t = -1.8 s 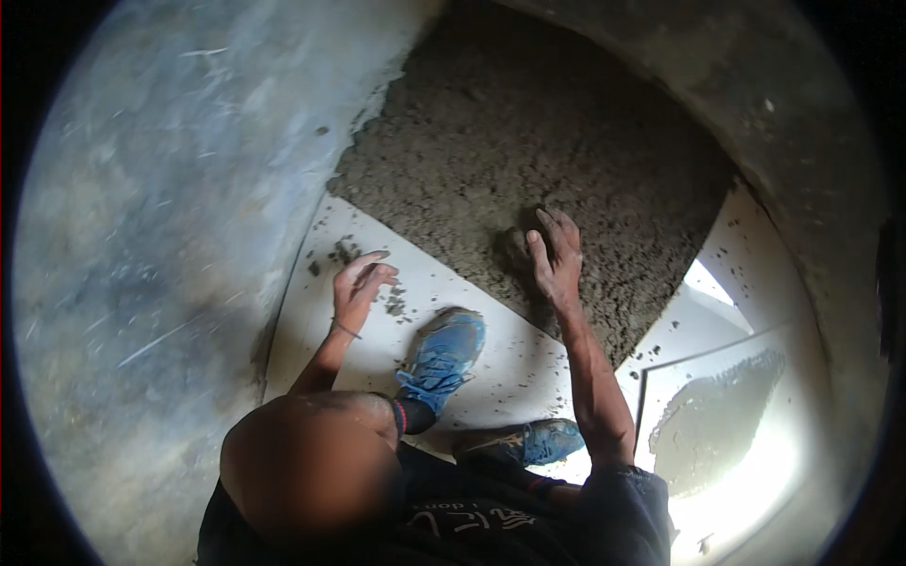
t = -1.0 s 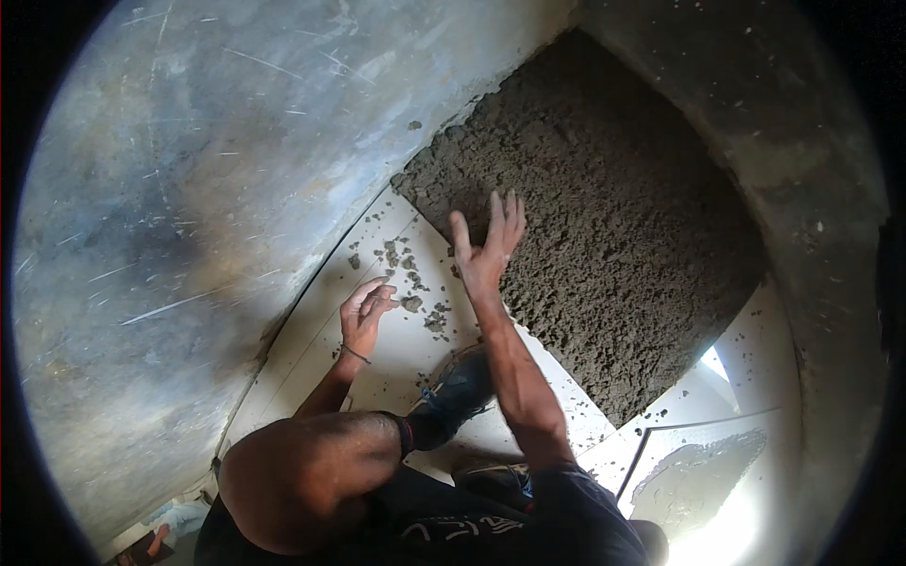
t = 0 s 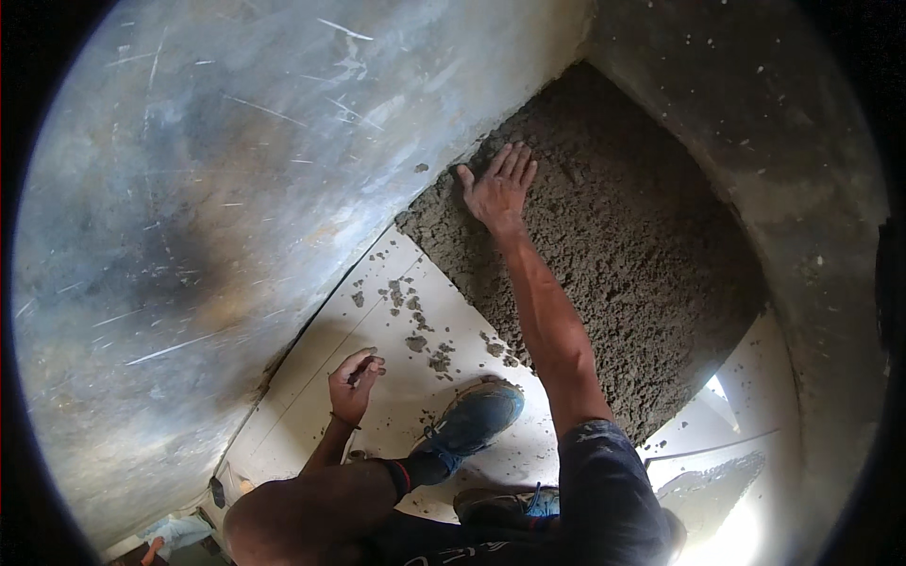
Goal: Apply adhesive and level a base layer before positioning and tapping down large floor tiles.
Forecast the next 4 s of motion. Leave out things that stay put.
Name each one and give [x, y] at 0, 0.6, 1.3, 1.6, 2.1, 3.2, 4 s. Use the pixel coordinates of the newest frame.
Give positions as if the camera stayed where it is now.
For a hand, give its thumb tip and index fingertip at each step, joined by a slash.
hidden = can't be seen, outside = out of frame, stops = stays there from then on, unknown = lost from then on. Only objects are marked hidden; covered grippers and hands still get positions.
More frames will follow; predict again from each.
left hand: [376, 366]/[374, 352] [384, 371]/[385, 358] [391, 373]/[389, 360] [394, 365]/[393, 351] [398, 361]/[393, 346] [452, 293]/[456, 259] [496, 356]/[516, 341]
right hand: [469, 163]/[517, 138] [513, 143]/[538, 119] [415, 222]/[439, 186] [411, 224]/[431, 191] [417, 243]/[427, 216] [457, 312]/[478, 272] [649, 533]/[661, 522]

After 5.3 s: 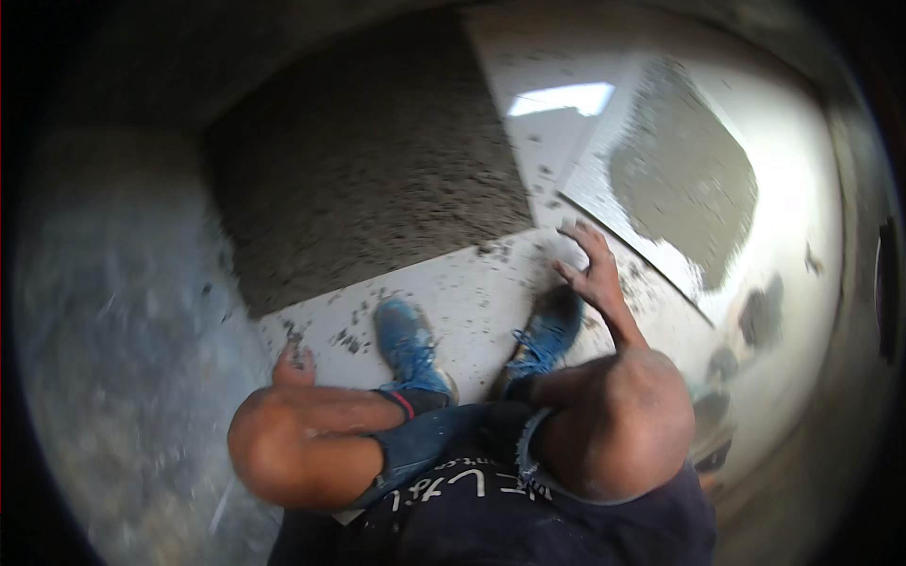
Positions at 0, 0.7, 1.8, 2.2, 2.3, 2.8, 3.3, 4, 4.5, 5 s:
long wooden screed board: hidden [635, 495] [719, 304] [561, 220] [558, 209] [525, 170] [506, 168] [475, 172] [447, 160] [432, 157]
left hand: [354, 400]/[353, 367] [428, 137]/[441, 113] [617, 172]/[670, 147] [551, 156]/[593, 140] [550, 154]/[582, 140] [511, 119]/[510, 119] [480, 130]/[489, 129] [447, 136]/[452, 135] [411, 134]/[419, 130] [396, 135]/[402, 131]
right hand: [560, 260]/[564, 233] [663, 512]/[657, 517] [662, 420]/[671, 417] [583, 355]/[596, 353] [578, 338]/[590, 334] [556, 298]/[567, 291] [555, 300]/[564, 291] [547, 287]/[554, 279] [540, 280]/[544, 266] [537, 272]/[535, 257]

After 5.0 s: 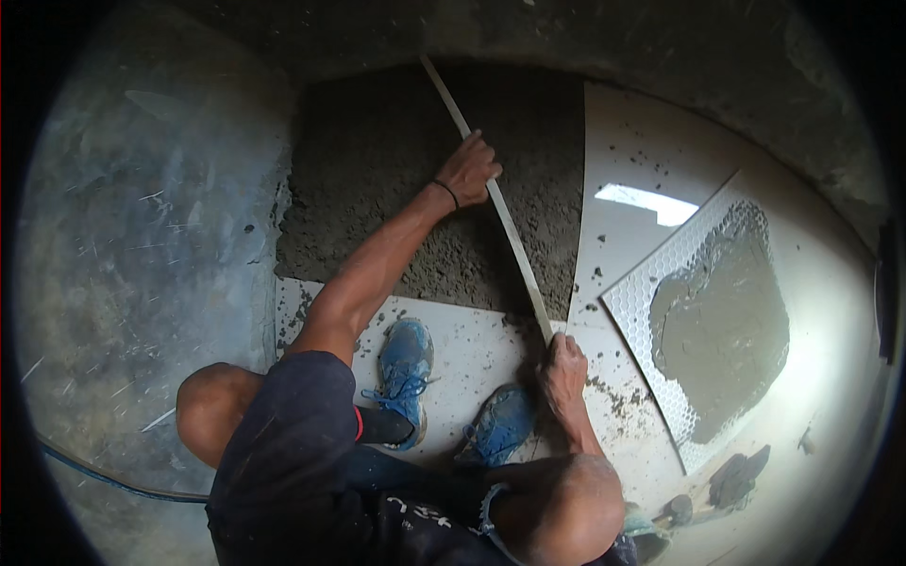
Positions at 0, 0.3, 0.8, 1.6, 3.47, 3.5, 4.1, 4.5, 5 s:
long wooden screed board: [504, 215] [482, 213] [474, 215] [449, 200] [408, 255] [409, 263] [477, 194] [407, 252] [404, 231]
left hand: [481, 178]/[488, 177] [458, 171]/[465, 170] [446, 173]/[454, 169] [418, 165]/[426, 159] [378, 220]/[385, 211] [380, 230]/[387, 221] [443, 163]/[451, 156] [379, 227]/[384, 215] [385, 213]/[389, 207]
right hand: [549, 360]/[553, 347] [536, 345]/[536, 334] [529, 344]/[534, 329] [525, 316]/[521, 305] [508, 343]/[509, 335] [510, 354]/[512, 347] [559, 303]/[561, 299] [511, 342]/[514, 331] [522, 320]/[521, 315]

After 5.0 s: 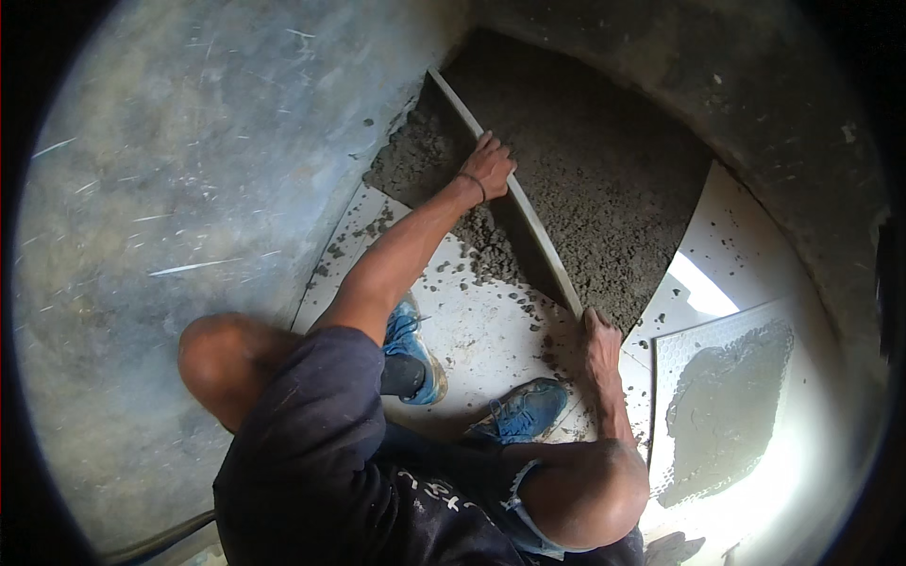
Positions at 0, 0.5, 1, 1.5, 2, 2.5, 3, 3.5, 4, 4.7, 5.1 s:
long wooden screed board: [521, 201] [531, 236] [484, 281] [478, 285] [524, 293] [621, 304] [605, 308] [617, 292] stops
left hand: [506, 176]/[511, 172] [511, 212]/[513, 207] [464, 259]/[469, 251] [460, 265]/[464, 257] [495, 252]/[519, 232] [428, 276]/[414, 255] [408, 286]/[406, 277] [483, 186]/[479, 178] [502, 194]/[500, 170] [405, 253]/[400, 249] [481, 193]/[475, 182]
right hand: [587, 328]/[589, 323] [590, 368]/[597, 365] [567, 393]/[569, 389] [575, 390]/[575, 386] [571, 416]/[578, 416] [596, 431]/[602, 433] [589, 431]/[601, 434] [597, 435]/[607, 439] stops

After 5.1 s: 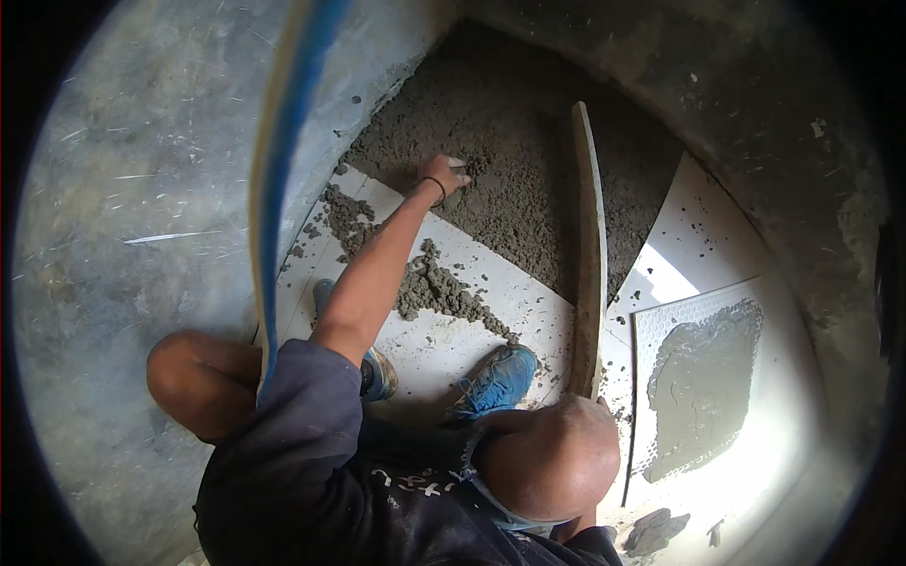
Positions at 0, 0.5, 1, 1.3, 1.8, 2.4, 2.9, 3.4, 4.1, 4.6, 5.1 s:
long wooden screed board: [592, 276] [588, 275] [584, 278] [585, 273] [743, 412] [608, 519] [601, 512] [621, 520] stops
left hand: [462, 174]/[456, 164] [492, 189]/[486, 160] [491, 187]/[481, 155] [488, 185]/[481, 151] [496, 134]/[497, 105] [516, 189]/[532, 178] [516, 171]/[532, 161] [567, 221]/[582, 208] [656, 323]/[653, 288] [673, 267]/[657, 253] [711, 265]/[695, 255]
right hand: [579, 406]/[590, 408] [574, 412]/[586, 414] [575, 410]/[587, 416] [573, 414]/[586, 423] [632, 484]/[637, 483] [625, 522]/[622, 528] [618, 518]/[612, 527] [633, 493]/[639, 495] [651, 490]/[636, 494] [630, 498]/[623, 500] [636, 527]/[639, 525]

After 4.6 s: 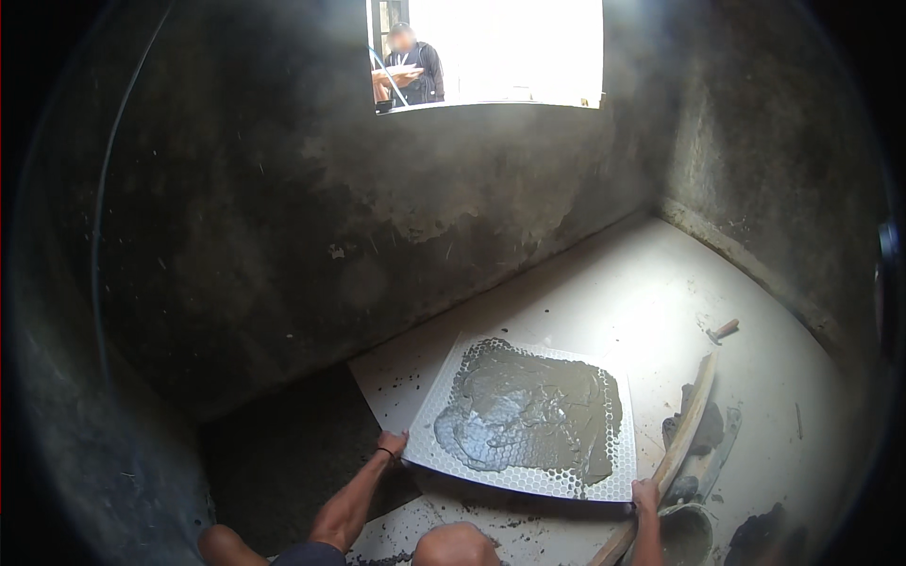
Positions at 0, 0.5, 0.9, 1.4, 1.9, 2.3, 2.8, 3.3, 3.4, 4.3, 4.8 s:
large white floor tile: [527, 415] [525, 430] [534, 446] [522, 412] [538, 398] [539, 399] [452, 416] [355, 525] [339, 523] [316, 506] [314, 505]
left hand: [408, 433]/[396, 440] [396, 412]/[385, 423] [388, 372]/[384, 373] [363, 334]/[379, 339] [411, 371]/[410, 355] [408, 379]/[425, 367] [301, 437]/[316, 456] [237, 547]/[250, 564] [230, 549]/[240, 565] [222, 522]/[226, 538] [225, 516]/[226, 531]
right hand: [635, 482]/[637, 488] [651, 486]/[655, 479] [689, 461]/[678, 461] [711, 443]/[701, 437] [682, 443]/[686, 437] [638, 454]/[642, 444] [587, 429]/[588, 455] [432, 479]/[449, 496] [408, 477]/[422, 493] [367, 460]/[382, 473] [365, 467]/[382, 475]

